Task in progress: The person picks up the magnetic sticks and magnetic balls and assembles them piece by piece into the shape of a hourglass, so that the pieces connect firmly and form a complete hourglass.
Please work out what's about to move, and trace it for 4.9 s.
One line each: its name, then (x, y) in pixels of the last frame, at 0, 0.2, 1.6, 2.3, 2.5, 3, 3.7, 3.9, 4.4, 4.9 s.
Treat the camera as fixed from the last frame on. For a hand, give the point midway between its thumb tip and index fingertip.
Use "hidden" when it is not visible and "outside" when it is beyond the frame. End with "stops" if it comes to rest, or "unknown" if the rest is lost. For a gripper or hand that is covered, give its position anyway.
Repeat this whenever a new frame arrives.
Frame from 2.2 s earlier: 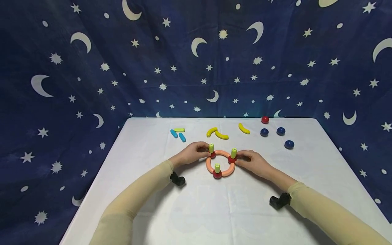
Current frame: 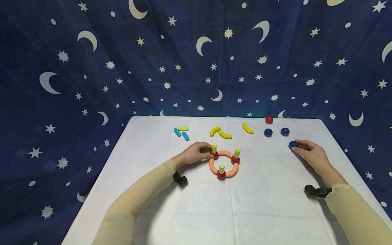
dark blue magnetic ball: (293, 145) (293, 145) (237, 134) (221, 138) (219, 139) (216, 140) stops
right hand: (298, 144) (298, 144) (239, 133) (223, 139) (220, 140) (218, 141) (219, 141) (227, 140) (241, 143) (240, 151)

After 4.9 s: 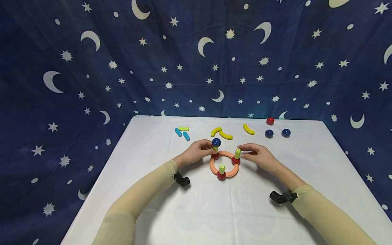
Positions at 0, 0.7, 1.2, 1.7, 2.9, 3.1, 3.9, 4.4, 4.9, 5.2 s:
dark blue magnetic ball: (216, 142) (216, 142) (220, 144) (223, 146) (226, 146) (225, 146) (220, 148) (222, 149) stops
left hand: (218, 150) (218, 150) (220, 150) (223, 152) (223, 152) (219, 154) (217, 167) (220, 161) (224, 152) (225, 152)
right hand: (241, 152) (236, 153) (234, 152) (232, 152) (231, 153) (233, 155) (227, 148) (240, 148) (243, 160) (240, 159)

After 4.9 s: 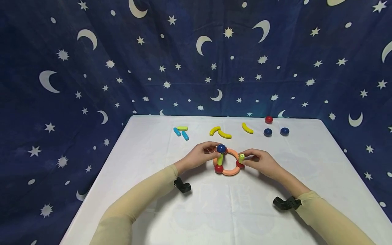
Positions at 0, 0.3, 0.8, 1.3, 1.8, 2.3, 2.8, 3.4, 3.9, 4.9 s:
dark blue magnetic ball: (221, 148) (222, 149) (226, 149) (229, 151) (229, 151) (229, 151) (227, 147) (224, 151) stops
left hand: (222, 151) (224, 151) (227, 153) (229, 154) (229, 154) (226, 158) (216, 160) (218, 150) (213, 148) (175, 129)
right hand: (242, 159) (239, 158) (236, 158) (236, 158) (237, 158) (236, 158) (235, 159) (234, 165) (237, 160) (238, 160)

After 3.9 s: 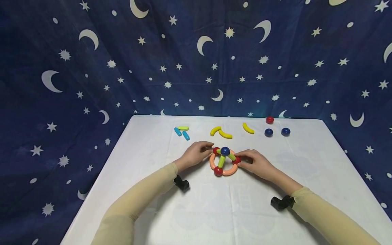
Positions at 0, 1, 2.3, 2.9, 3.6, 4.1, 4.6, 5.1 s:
light blue magnetic stick: (178, 131) (178, 131) (172, 131) (174, 129) (170, 130) (165, 133) (188, 131) (214, 140)
left hand: (214, 148) (176, 129) (171, 133) (176, 129) (174, 131) (166, 134) (190, 131) (215, 140)

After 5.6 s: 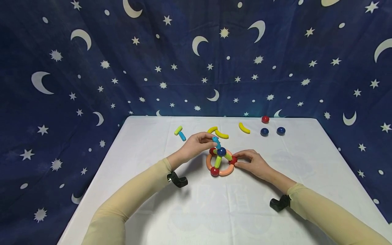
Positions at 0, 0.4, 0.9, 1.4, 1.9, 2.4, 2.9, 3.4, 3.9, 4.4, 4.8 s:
light blue magnetic stick: (217, 142) (217, 142) (217, 143) (217, 140) (223, 137) (228, 142) stops
light blue magnetic stick: (183, 136) (183, 136) (183, 136) (183, 136) (183, 136) (183, 136) (183, 136) (182, 136) (185, 138) (189, 136) (209, 139)
left hand: (218, 142) (218, 143) (217, 164) (215, 169) (208, 154) (215, 148) (198, 138) (186, 135) (186, 139) (191, 140) (211, 142)

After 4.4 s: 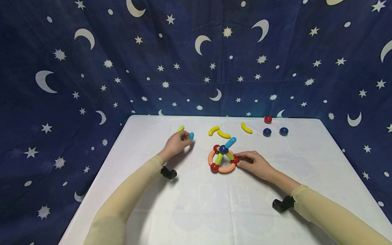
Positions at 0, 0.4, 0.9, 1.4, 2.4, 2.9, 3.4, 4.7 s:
light blue magnetic stick: (191, 136) (211, 139) (218, 141) (220, 143) (219, 141) stops
left hand: (193, 139) (213, 142) (221, 144) (222, 147) (213, 164) (210, 162) (210, 164) (209, 157)
right hand: (238, 160) (237, 160) (238, 159) (237, 160) (237, 163) (267, 138) (292, 128) (292, 126)

